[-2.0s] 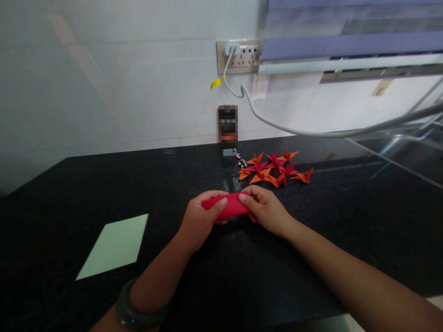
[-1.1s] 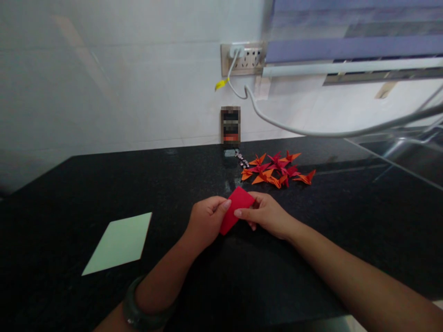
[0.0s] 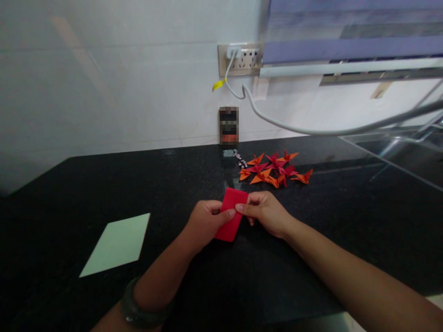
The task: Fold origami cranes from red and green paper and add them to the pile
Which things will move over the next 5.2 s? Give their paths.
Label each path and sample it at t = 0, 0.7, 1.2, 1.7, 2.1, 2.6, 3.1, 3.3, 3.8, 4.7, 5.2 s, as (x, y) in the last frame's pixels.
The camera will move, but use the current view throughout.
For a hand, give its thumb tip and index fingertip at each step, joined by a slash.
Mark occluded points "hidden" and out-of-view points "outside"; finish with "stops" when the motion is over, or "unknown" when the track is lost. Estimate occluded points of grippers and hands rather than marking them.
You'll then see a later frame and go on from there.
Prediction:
red origami paper: (230, 215) (231, 211) (229, 217) (208, 199) (232, 219) (224, 214) (228, 203) (228, 204) (230, 206) stops
left hand: (237, 211)/(237, 216) (236, 207)/(237, 210) (232, 203)/(233, 209) (208, 189)/(211, 194) (235, 204)/(237, 209) (228, 199)/(228, 202) (224, 195)/(230, 196) (232, 198)/(235, 200) (233, 202)/(235, 206) (232, 204)/(232, 209) (229, 202)/(230, 207)
right hand: (234, 206)/(247, 214) (236, 200)/(244, 214) (232, 208)/(245, 217) (234, 226)/(247, 228) (236, 205)/(243, 215) (237, 216)/(229, 217) (236, 204)/(245, 213) (235, 206)/(245, 215) (236, 202)/(244, 210) (236, 204)/(244, 213) (232, 209)/(243, 218)

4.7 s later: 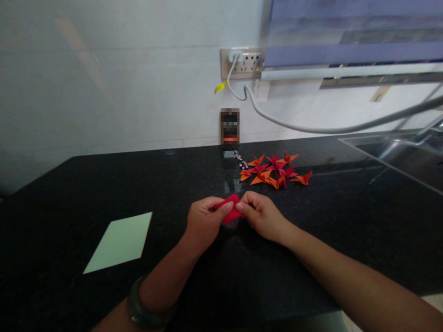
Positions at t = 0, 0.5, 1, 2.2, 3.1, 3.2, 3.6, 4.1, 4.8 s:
red origami paper: (230, 208) (229, 208) (232, 202) (229, 199) (235, 212) (234, 212) (229, 218) stops
left hand: (232, 204)/(232, 209) (230, 202)/(230, 207) (239, 208)/(238, 206) (221, 196)/(232, 199) (235, 207)/(240, 210) (234, 206)/(238, 209) (231, 203)/(238, 209) (227, 205)/(236, 207) (233, 206)/(235, 212)
right hand: (236, 204)/(244, 213) (233, 209)/(243, 218) (239, 200)/(244, 209) (237, 203)/(233, 202) (242, 200)/(237, 200) (242, 201)/(236, 200) (246, 206)/(233, 210) (249, 212)/(231, 213) (238, 205)/(242, 214)

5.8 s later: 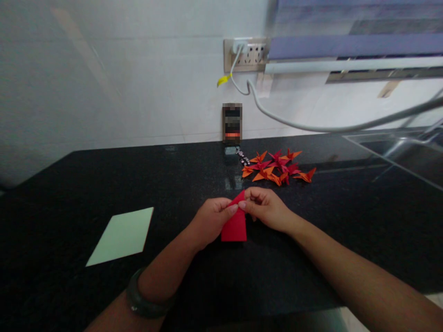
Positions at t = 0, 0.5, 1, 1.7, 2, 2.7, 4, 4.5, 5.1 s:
red origami paper: (235, 219) (236, 214) (238, 211) (231, 218) (237, 188) (225, 190) (231, 197) (232, 201) (231, 196)
left hand: (242, 207)/(242, 216) (234, 197)/(243, 208) (246, 212)/(244, 202) (237, 204)/(235, 213) (225, 188)/(234, 189) (225, 191)/(228, 206) (238, 206)/(239, 212) stops
right hand: (239, 204)/(245, 207) (237, 206)/(237, 202) (239, 200)/(239, 199) (242, 200)/(243, 199) (252, 185)/(259, 184) (239, 213)/(235, 200) (244, 194)/(243, 202) (242, 196)/(244, 204) (239, 197)/(248, 210)

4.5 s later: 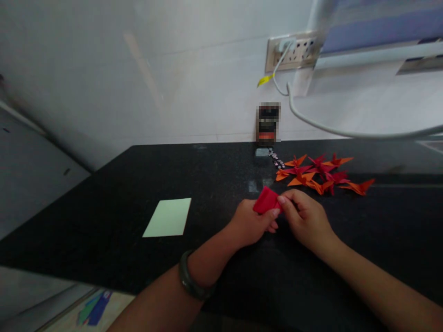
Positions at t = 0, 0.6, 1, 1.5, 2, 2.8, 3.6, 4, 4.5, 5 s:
red origami paper: (268, 202) (267, 197) (262, 189) (270, 193) (278, 208) (270, 198) (270, 194) (270, 195) (276, 201) (282, 205)
left hand: (279, 211)/(277, 218) (276, 210)/(274, 216) (262, 193)/(262, 200) (271, 201)/(270, 204) (273, 209)/(273, 214) (264, 195)/(257, 182) (277, 206)/(275, 211) (276, 207)/(275, 212) (275, 207)/(272, 217) (275, 205)/(275, 217)
right hand: (280, 199)/(281, 207) (277, 199)/(285, 214) (265, 215)/(274, 226) (270, 203)/(272, 214) (280, 195)/(280, 196) (274, 213)/(269, 205) (277, 201)/(278, 205) (276, 200)/(278, 208) (286, 198)/(284, 212) (289, 199)/(281, 207)

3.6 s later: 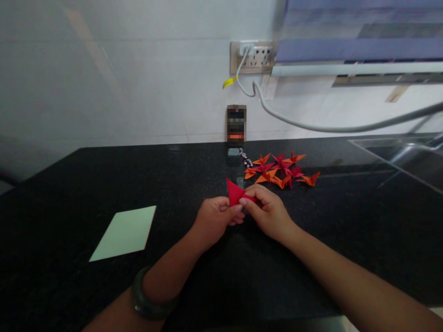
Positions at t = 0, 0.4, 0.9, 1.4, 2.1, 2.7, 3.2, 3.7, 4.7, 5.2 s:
red origami paper: (236, 194) (236, 195) (241, 200) (246, 204) (252, 210) (251, 217) (248, 210) (244, 203) (239, 203) (238, 206)
left hand: (243, 205)/(241, 210) (242, 207)/(241, 211) (241, 207)/(239, 217) (240, 205)/(241, 216) (242, 207)/(237, 226) (242, 202)/(248, 227) (240, 201)/(243, 217) (239, 198)/(241, 211) (233, 194)/(239, 207) (233, 191)/(238, 210)
right hand: (242, 200)/(244, 204) (241, 200)/(244, 206) (248, 197)/(249, 211) (251, 198)/(246, 206) (246, 213)/(248, 207) (249, 212)/(241, 213) (248, 196)/(240, 199) (257, 189)/(247, 188) (248, 204)/(243, 202) (244, 212)/(241, 215)

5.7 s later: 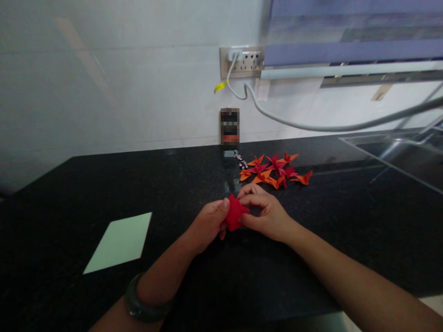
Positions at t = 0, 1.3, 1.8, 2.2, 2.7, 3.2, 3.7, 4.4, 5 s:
red origami paper: (235, 212) (235, 207) (240, 211) (240, 215) (239, 217) (237, 212) (239, 210) (239, 207) (240, 204)
left hand: (231, 199)/(234, 219) (231, 198)/(238, 215) (234, 205)/(241, 216) (231, 200)/(240, 218) (235, 204)/(240, 214) (245, 218)/(241, 205) (242, 222)/(242, 204) (236, 207)/(231, 209) (237, 210)/(237, 206)
right hand: (239, 213)/(237, 213) (239, 215)/(234, 221) (244, 209)/(242, 202) (239, 209)/(239, 218) (239, 210)/(239, 220) (240, 208)/(234, 212) (242, 202)/(241, 209) (244, 190)/(244, 204) (247, 192)/(250, 173)

